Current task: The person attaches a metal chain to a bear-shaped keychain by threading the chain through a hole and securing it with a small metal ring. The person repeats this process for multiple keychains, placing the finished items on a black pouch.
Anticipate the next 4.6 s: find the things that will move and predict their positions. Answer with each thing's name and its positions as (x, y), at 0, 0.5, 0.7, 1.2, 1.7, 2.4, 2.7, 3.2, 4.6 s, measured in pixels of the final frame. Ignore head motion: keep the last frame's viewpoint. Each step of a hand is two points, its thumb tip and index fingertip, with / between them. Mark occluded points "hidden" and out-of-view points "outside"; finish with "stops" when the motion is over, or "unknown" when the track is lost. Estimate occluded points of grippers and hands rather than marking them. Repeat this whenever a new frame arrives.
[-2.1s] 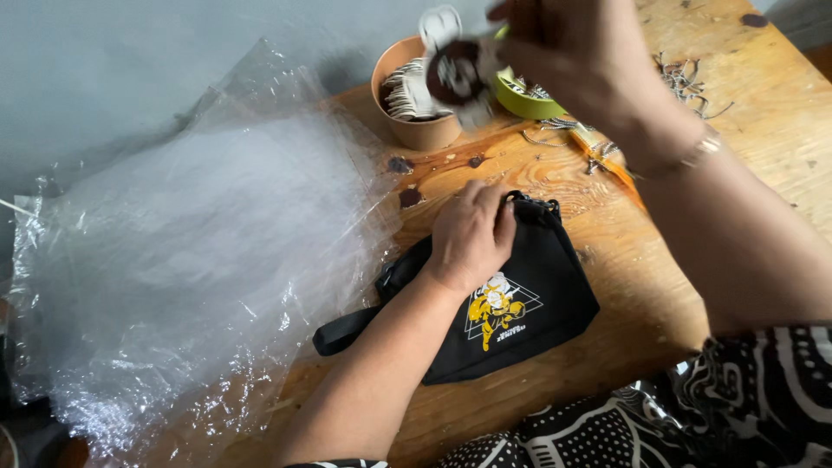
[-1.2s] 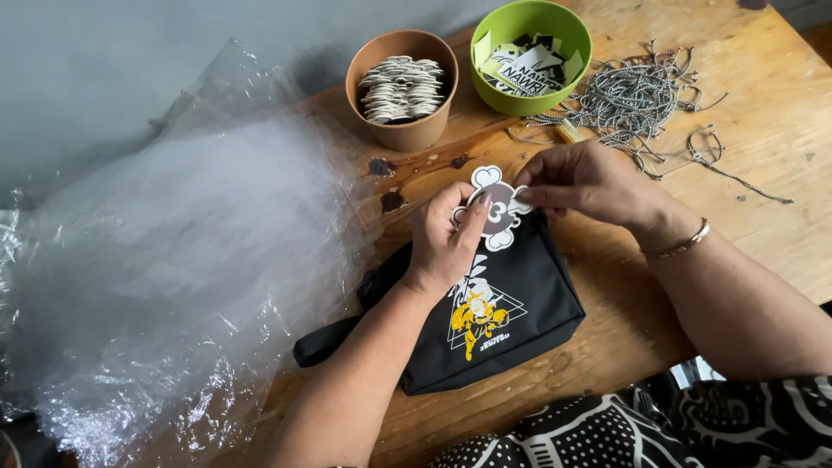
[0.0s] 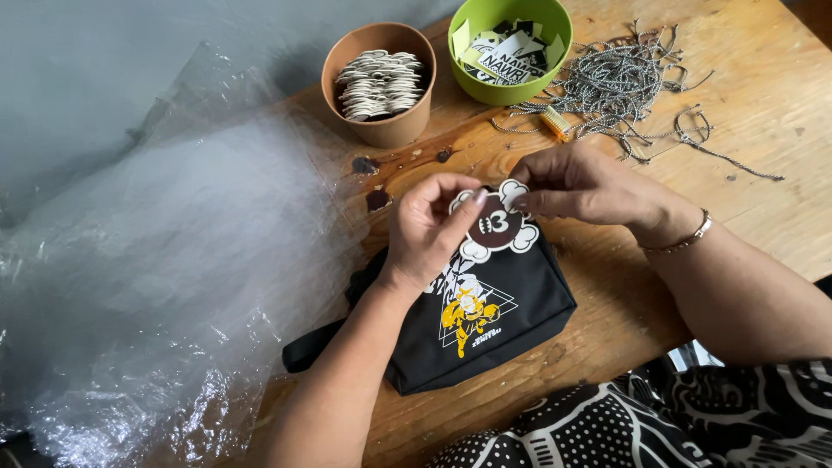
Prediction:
brown and white crossbones character tag: (493, 221) (489, 217) (504, 226) (499, 258) (471, 261) (476, 267) (475, 265) (473, 243) hidden
black and white braided cord: hidden hidden hidden hidden hidden hidden (585, 106) (535, 206) hidden
left hand: (481, 193)/(477, 187) (480, 196)/(478, 200) (494, 205)/(489, 196) (497, 229)/(497, 223) (473, 234)/(471, 230) (477, 239)/(478, 238) (479, 237)/(477, 235) (477, 212)/(478, 208) (497, 216)/(515, 202)
right hand: (511, 204)/(506, 205) (512, 215)/(513, 213) (512, 208)/(508, 210) (509, 244)/(504, 225) (572, 128)/(580, 112) (594, 107)/(588, 107) (594, 109)/(592, 103) (542, 214)/(532, 199) (511, 218)/(520, 218)

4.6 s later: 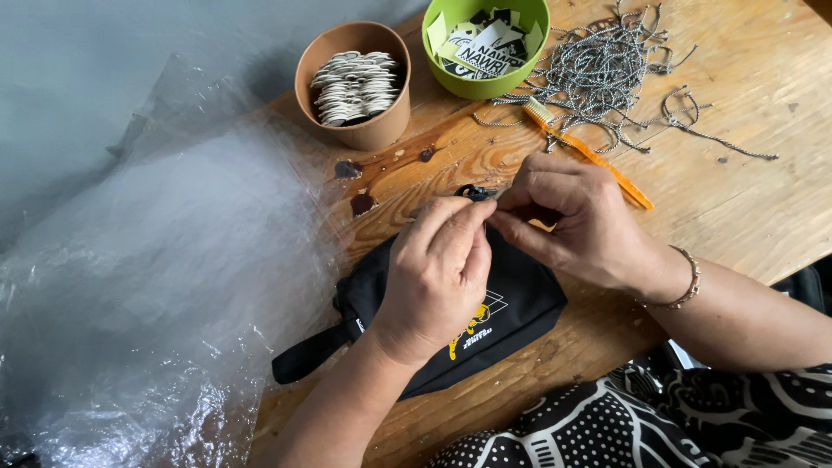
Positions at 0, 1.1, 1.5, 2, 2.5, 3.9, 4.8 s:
brown and white crossbones character tag: hidden (491, 219) (482, 225) (492, 231) (489, 257) (491, 234) (487, 223)
left hand: (475, 217)/(492, 202) (477, 213)/(488, 188) (479, 213)/(493, 195) (492, 229)/(497, 198) (491, 226)/(501, 225) (480, 226)/(495, 213) (486, 224)/(487, 215)
right hand: (491, 218)/(500, 217) (491, 201)/(491, 202) (494, 207)/(500, 204) (501, 212)/(503, 211) (501, 223)/(506, 216) (505, 213)/(510, 209) (503, 216)/(506, 212)

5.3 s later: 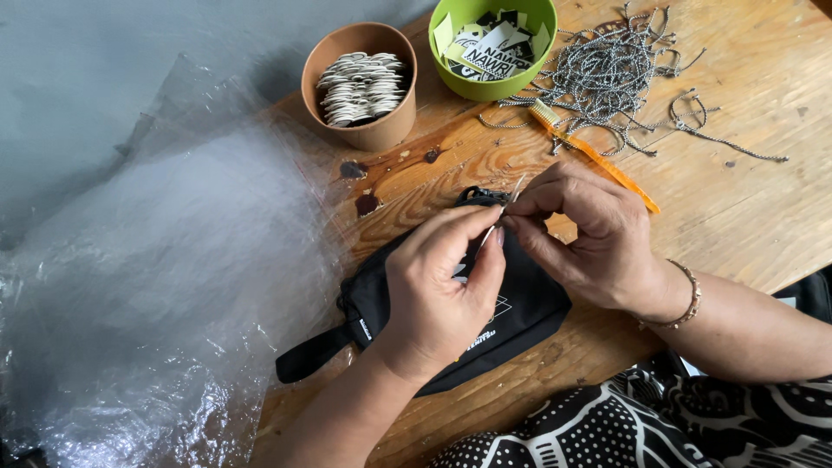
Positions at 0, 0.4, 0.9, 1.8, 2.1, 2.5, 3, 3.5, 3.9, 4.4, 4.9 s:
brown and white crossbones character tag: (501, 217) (493, 234) (500, 247) (516, 270) (518, 275) (501, 245) (501, 220) (500, 217) (502, 214) (506, 228) (505, 235)
left hand: (494, 228)/(497, 207) (493, 233)/(490, 193) (495, 223)/(507, 221) (505, 240)/(508, 252) (499, 245)/(497, 257) (526, 260)/(505, 222) (498, 232)/(494, 215) (500, 230)/(499, 218) (502, 231)/(502, 218) (503, 232)/(502, 220) (507, 239)/(506, 227)
right hand: (509, 219)/(520, 216) (507, 236)/(521, 210) (510, 228)/(502, 217) (526, 248)/(513, 233) (526, 250)/(513, 237) (508, 234)/(507, 224) (504, 224)/(503, 212) (504, 218)/(511, 211) (503, 217)/(515, 213) (508, 218)/(509, 219) (503, 226)/(514, 224)

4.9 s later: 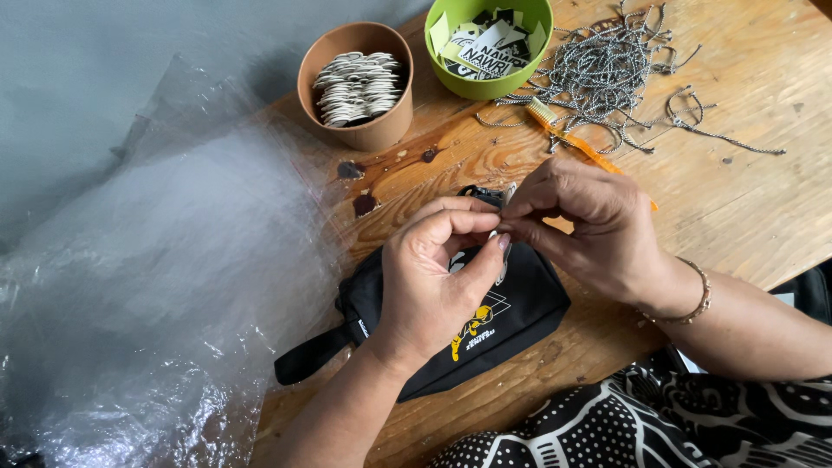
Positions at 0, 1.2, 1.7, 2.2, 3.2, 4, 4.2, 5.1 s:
brown and white crossbones character tag: (502, 234) (474, 309) (461, 333) (433, 317) (456, 260) (471, 216) (478, 210) (493, 206)
black and white braided cord: hidden (512, 195) (510, 239) (482, 230) (476, 203) hidden hidden (524, 169)
left hand: (504, 238)/(503, 226) (493, 221)/(495, 211) (519, 255)/(528, 259) (485, 239)/(485, 255) (420, 185)/(400, 163) (461, 205)/(464, 206) (472, 212)/(473, 210) (491, 225)/(492, 206)
right hand: (500, 225)/(511, 222) (533, 188)/(543, 169) (537, 190)/(535, 190) (529, 135)/(528, 110) (472, 227)/(476, 235) (504, 221)/(486, 204) (497, 223)/(492, 207) (507, 214)/(501, 200)

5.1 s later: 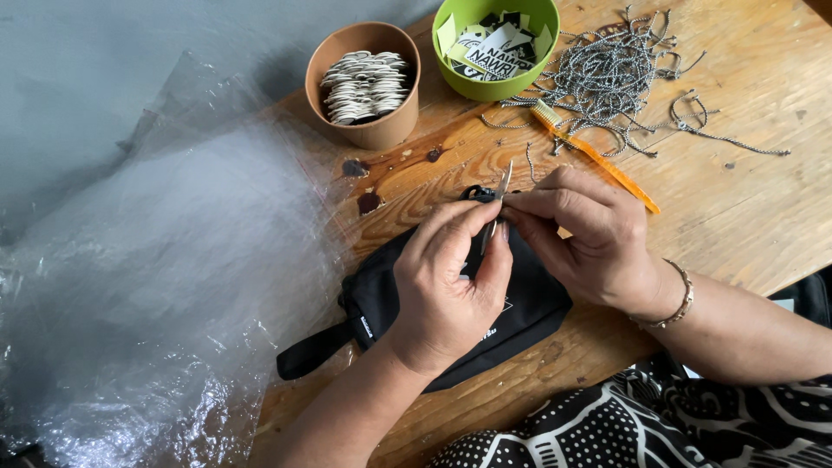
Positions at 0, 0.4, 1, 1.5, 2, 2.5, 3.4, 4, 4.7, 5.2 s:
brown and white crossbones character tag: (499, 204) (502, 200) (499, 222) (501, 224) (500, 225) (501, 227) (503, 211) (503, 203) stops
black and white braided cord: (530, 169) (534, 161) (530, 159) (523, 169) (519, 174) (521, 173) (522, 176) (518, 177) (513, 177) (521, 176)
right hand: (513, 213)/(507, 199) (510, 210)/(510, 197) (508, 212)/(514, 204) (499, 205)/(505, 205) (505, 200)/(509, 203) (504, 204)/(510, 204) (497, 220)/(506, 218) (501, 207)/(508, 213) stops

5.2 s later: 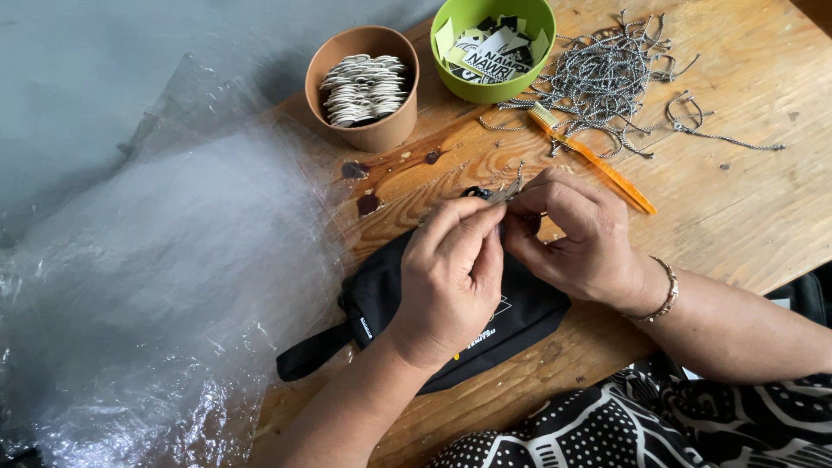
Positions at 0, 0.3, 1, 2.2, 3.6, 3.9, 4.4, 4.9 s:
brown and white crossbones character tag: (502, 200) (503, 208) (500, 213) (500, 219) (499, 224) (495, 227) (500, 235) (506, 230)
black and white braided cord: (519, 177) (515, 181) (518, 176) (530, 164) (516, 173) (507, 179) (501, 182) (489, 185)
left hand: (492, 219)/(508, 203) (490, 216)/(500, 202) (489, 220)/(492, 200) (486, 216)/(489, 201) (481, 213)/(473, 175) (481, 212)/(464, 178) (481, 220)/(468, 177) (525, 239)/(492, 202)
right hand: (499, 212)/(511, 217) (500, 208)/(508, 216) (498, 205)/(502, 208) (495, 204)/(493, 202) (495, 211)/(497, 206) (488, 213)/(493, 210) (485, 216)/(490, 214) (505, 207)/(496, 199)

